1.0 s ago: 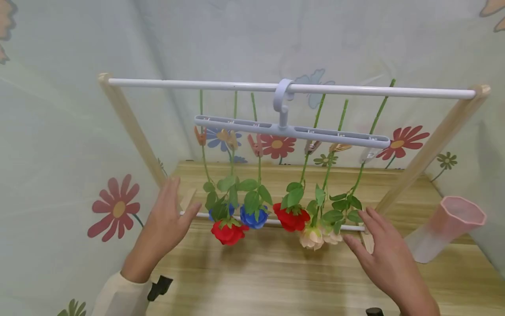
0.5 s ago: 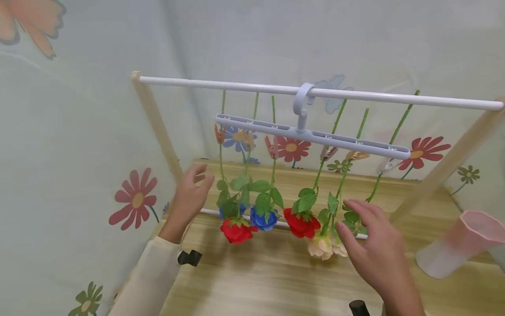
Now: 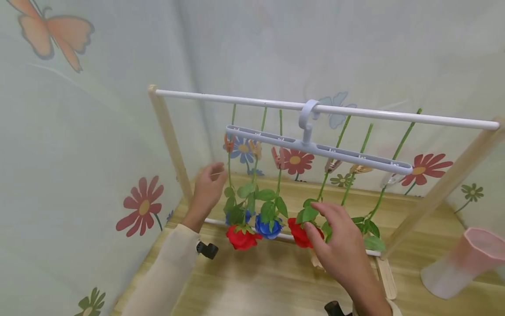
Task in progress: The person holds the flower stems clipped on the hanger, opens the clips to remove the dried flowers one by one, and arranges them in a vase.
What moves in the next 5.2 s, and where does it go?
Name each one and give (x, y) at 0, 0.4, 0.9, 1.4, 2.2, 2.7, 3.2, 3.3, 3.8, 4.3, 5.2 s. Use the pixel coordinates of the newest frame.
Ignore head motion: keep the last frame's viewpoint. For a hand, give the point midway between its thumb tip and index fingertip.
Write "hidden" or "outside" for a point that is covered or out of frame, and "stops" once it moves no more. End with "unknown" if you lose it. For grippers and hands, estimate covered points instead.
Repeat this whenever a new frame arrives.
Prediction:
blue rose: (231, 195) (231, 195) (230, 195) (230, 199) (227, 214) (226, 212) (225, 212) (226, 212) (223, 208) (218, 207) (206, 209)
left hand: (222, 167) (225, 164) (224, 166) (225, 169) (218, 175) (220, 174) (221, 175) (222, 175) (219, 176) (212, 179) (198, 186)
right hand: (302, 212) (286, 199) (251, 181) (226, 160) (220, 147) stops

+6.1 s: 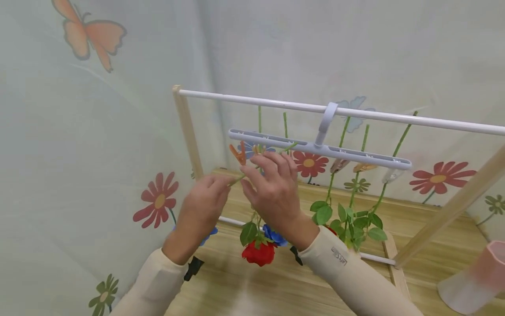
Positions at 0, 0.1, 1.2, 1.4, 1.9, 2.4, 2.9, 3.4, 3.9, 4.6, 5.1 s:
blue rose: (217, 195) (218, 195) (219, 205) (220, 203) (250, 181) (318, 161) (454, 148) outside outside (494, 222) (494, 222)
left hand: (229, 184) (233, 185) (249, 186) (251, 188) (261, 214) (252, 189) (257, 189) (250, 183) (249, 182) (249, 177) (251, 178)
right hand: (239, 171) (242, 176) (258, 185) (267, 187) (300, 180) (367, 182) (473, 188) outside outside outside (430, 211)

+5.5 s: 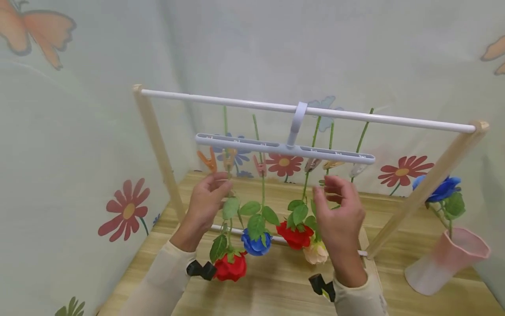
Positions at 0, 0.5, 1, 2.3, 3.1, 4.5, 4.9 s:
red rose: (230, 219) (232, 226) (224, 229) (227, 237) (203, 249) (196, 243) (180, 235)
left hand: (227, 178) (229, 180) (227, 178) (226, 189) (213, 215) (205, 226) (218, 217)
right hand: (313, 181) (231, 168) (224, 156) (225, 158) (224, 159) (234, 183) (237, 207)

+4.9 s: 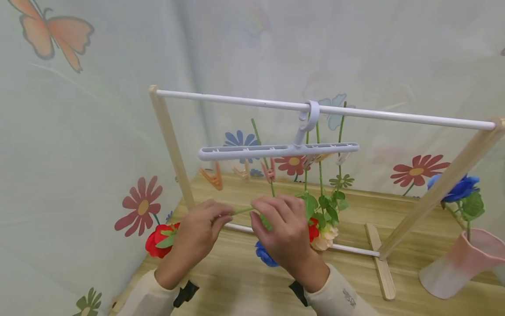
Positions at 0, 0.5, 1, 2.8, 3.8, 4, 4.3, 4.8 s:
red rose: (201, 226) (203, 223) (211, 222) (305, 217) outside outside outside (480, 214)
left hand: (230, 214) (249, 216) (258, 215) (276, 200) (263, 180) stops
right hand: (248, 204) (255, 216) (263, 213) (355, 218) (503, 196) (504, 199) (494, 211) unknown

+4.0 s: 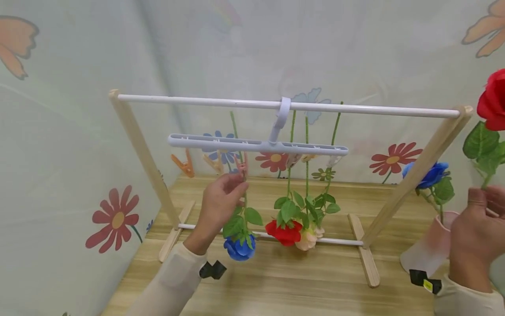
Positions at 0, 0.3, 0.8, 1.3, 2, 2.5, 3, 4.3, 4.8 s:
red rose: (491, 147) (490, 166) (450, 201) stops
blue rose: (243, 217) (243, 217) (243, 217) (243, 217) (243, 217) (239, 215) (242, 217) (230, 232) (219, 239)
left hand: (243, 180) (241, 181) (242, 180) (243, 179) (242, 179) (242, 177) (243, 178) (241, 203) (234, 214)
right hand: (472, 183) (463, 195) unknown

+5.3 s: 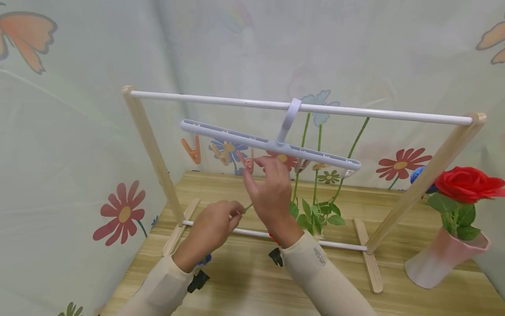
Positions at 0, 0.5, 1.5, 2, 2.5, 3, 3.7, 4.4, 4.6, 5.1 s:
blue rose: (223, 233) (222, 222) (226, 222) (231, 221) (268, 214) (300, 213) (416, 180) outside outside outside
left hand: (238, 213) (241, 213) (248, 214) (255, 216) (254, 206) (256, 195) (281, 183) (290, 180) stops
right hand: (246, 165) (251, 195) (256, 210) (262, 214) (291, 209) (339, 208) (438, 201) (499, 202) (493, 204) (489, 220)

